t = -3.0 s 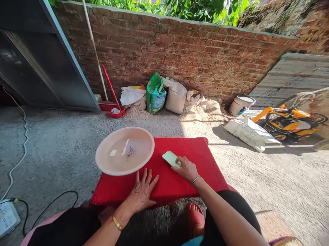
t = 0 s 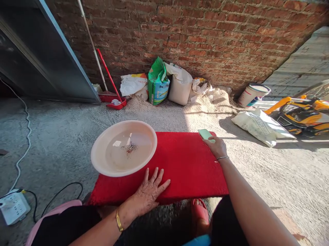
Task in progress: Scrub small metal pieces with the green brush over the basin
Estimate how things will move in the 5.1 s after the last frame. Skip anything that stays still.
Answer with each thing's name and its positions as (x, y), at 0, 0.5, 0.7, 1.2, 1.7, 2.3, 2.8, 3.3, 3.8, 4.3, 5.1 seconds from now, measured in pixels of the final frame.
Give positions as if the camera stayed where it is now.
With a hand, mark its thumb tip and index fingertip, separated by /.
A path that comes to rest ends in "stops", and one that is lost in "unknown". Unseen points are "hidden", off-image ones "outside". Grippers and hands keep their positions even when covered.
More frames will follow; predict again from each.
light green scrub brush: (206, 136) (201, 137) (214, 137) (187, 137) (181, 139) (185, 141) (199, 141) (171, 144) (216, 140) (200, 137) (192, 143)
right hand: (204, 140)/(208, 140) (201, 139)/(204, 139) (212, 138)/(217, 140) (188, 142)/(191, 140) (182, 144)/(185, 142) (185, 146)/(188, 144) (196, 145)/(201, 144) (173, 151)/(175, 146) (213, 142)/(219, 143) (199, 141)/(203, 140) (192, 149)/(198, 144)

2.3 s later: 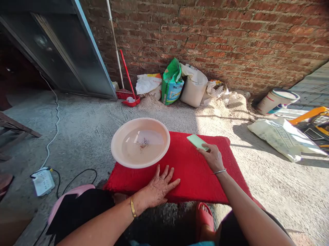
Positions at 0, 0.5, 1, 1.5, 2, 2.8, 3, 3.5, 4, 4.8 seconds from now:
light green scrub brush: (198, 143) (212, 145) (182, 144) (230, 146) (213, 141) (204, 145) (204, 145) (209, 143) (178, 136) (199, 145)
right hand: (198, 148)/(201, 146) (209, 148)/(213, 147) (184, 151)/(186, 147) (227, 148)/(233, 150) (212, 144)/(216, 144) (203, 151)/(210, 148) (201, 153)/(207, 149) (205, 148)/(211, 146) (176, 141)/(180, 138) (191, 148)/(197, 147)

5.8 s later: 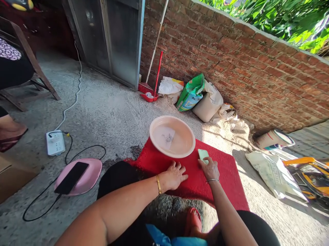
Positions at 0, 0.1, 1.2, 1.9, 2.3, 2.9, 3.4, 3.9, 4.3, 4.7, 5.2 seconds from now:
light green scrub brush: (204, 156) (211, 160) (196, 160) (213, 166) (191, 167) (190, 170) (196, 175) (209, 178) (205, 184) (184, 190) (199, 186)
left hand: (179, 185)/(187, 177) (179, 185)/(186, 177) (176, 186)/(187, 175) (176, 185)/(187, 175) (174, 185)/(184, 172) (171, 180)/(178, 167) stops
right hand: (199, 160)/(203, 160) (205, 162)/(210, 162) (194, 166)/(198, 163) (208, 171)/(213, 170) (191, 173)/(195, 170) (189, 176)/(194, 175) (193, 181)/(200, 183) (204, 186)/(212, 189) (201, 192)/(209, 196) (183, 201)/(191, 202) (195, 195)/(202, 196)

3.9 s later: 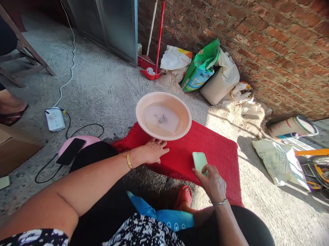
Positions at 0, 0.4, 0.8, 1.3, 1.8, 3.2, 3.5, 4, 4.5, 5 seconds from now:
light green scrub brush: (200, 163) (195, 168) (170, 173) (187, 171) (200, 170) (183, 164) (203, 165) (212, 172) (213, 180) (207, 190)
right hand: (193, 170)/(202, 174) (189, 176)/(197, 181) (167, 183)/(176, 185) (181, 179)/(189, 180) (193, 176)/(199, 174) (182, 173)/(187, 166) (198, 171)/(203, 168) (205, 175)/(212, 173) (207, 185)/(213, 182) (202, 198)/(209, 193)

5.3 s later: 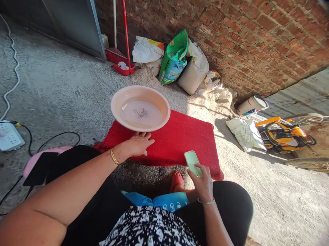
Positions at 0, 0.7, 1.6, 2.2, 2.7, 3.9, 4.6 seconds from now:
light green scrub brush: (193, 163) (187, 155) (152, 154) (151, 153) (165, 152) (170, 147) (162, 142)
left hand: (145, 154)/(153, 142) (145, 153)/(153, 142) (138, 147)/(144, 144) (138, 145)/(142, 145) (138, 145)/(143, 144) (138, 146)/(142, 145) (138, 148)/(139, 145)
right hand: (190, 169)/(195, 166) (184, 161)/(188, 157) (152, 164)/(155, 156) (151, 162)/(156, 155) (161, 159)/(167, 153) (166, 153)/(172, 149) (160, 149)/(164, 144)

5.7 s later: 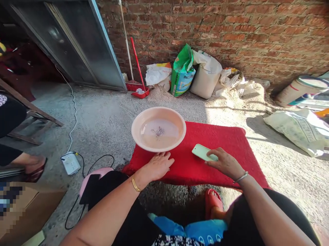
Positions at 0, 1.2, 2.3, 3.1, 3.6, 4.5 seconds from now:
light green scrub brush: (205, 153) (207, 155) (198, 147) (202, 141) (203, 141) (193, 138)
right hand: (206, 161)/(207, 156) (211, 163)/(209, 156) (200, 155)/(200, 149) (203, 148)/(204, 143) (204, 147)/(205, 143) (192, 143)/(195, 139)

